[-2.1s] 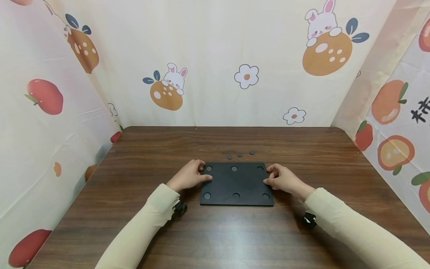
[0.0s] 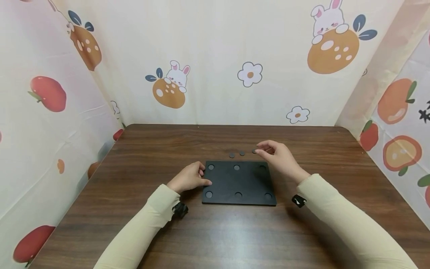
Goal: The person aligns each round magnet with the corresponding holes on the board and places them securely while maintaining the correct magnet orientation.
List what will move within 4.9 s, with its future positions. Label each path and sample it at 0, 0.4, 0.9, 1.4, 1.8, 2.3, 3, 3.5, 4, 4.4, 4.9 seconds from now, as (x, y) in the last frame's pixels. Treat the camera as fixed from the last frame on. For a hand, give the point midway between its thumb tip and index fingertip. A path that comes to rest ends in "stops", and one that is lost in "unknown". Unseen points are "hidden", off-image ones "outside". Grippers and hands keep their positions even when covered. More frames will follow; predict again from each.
small round dark magnet: (232, 156) (232, 156) (232, 156) (232, 156) (233, 156) (232, 155) (233, 156) (233, 157) (234, 159) (235, 160) (237, 164)
right hand: (257, 150) (242, 146) (234, 146) (232, 151) (232, 154) (231, 156) (232, 158) (232, 159) (234, 159) (236, 159) (237, 164)

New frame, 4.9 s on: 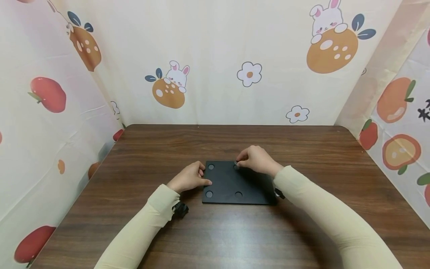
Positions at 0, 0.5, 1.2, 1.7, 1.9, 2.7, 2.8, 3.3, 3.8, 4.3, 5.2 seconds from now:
small round dark magnet: (236, 164) (239, 170) (241, 180) (241, 186) (241, 188) (238, 194) stops
right hand: (237, 164) (240, 171) (242, 182) (243, 189) (242, 191) (239, 196) (239, 197) (238, 197) (238, 197) (238, 195) (245, 161)

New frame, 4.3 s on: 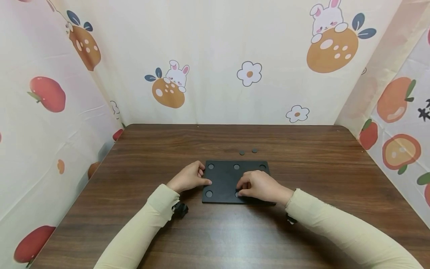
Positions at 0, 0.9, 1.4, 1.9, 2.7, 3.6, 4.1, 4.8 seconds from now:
right hand: (238, 194) (244, 161) (247, 148) (247, 144) (244, 149) (242, 153) stops

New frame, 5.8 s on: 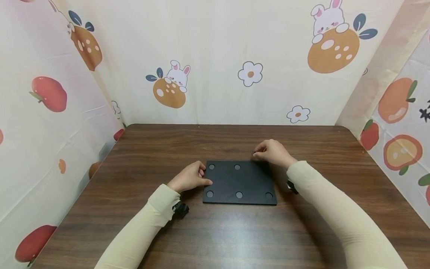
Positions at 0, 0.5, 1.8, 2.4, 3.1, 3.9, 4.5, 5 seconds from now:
small round dark magnet: (254, 154) (260, 157) (264, 164) stops
right hand: (255, 155) (261, 158) (266, 165) (264, 167) (264, 168) (263, 164) (262, 155) (261, 150)

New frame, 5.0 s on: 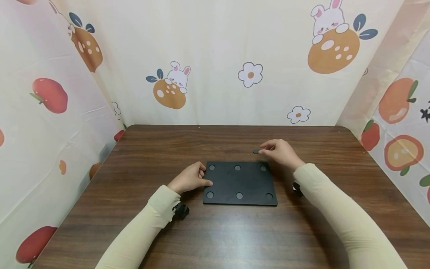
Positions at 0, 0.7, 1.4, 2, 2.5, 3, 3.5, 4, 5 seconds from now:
small round dark magnet: (256, 152) (256, 152) (255, 151) (255, 151) (255, 151) (255, 152) (255, 154) (256, 155) (261, 162)
right hand: (261, 151) (259, 148) (256, 150) (256, 151) (256, 152) (256, 153) (256, 154) (256, 155) (261, 162)

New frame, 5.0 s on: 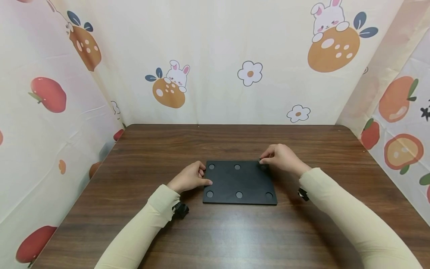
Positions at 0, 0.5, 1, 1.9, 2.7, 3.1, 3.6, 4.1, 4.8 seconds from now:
small round dark magnet: (261, 161) (263, 167) (266, 174) (270, 185) (269, 194) (269, 195) (269, 195) (269, 196) hidden
right hand: (261, 161) (264, 169) (267, 176) (271, 188) (271, 197) stops

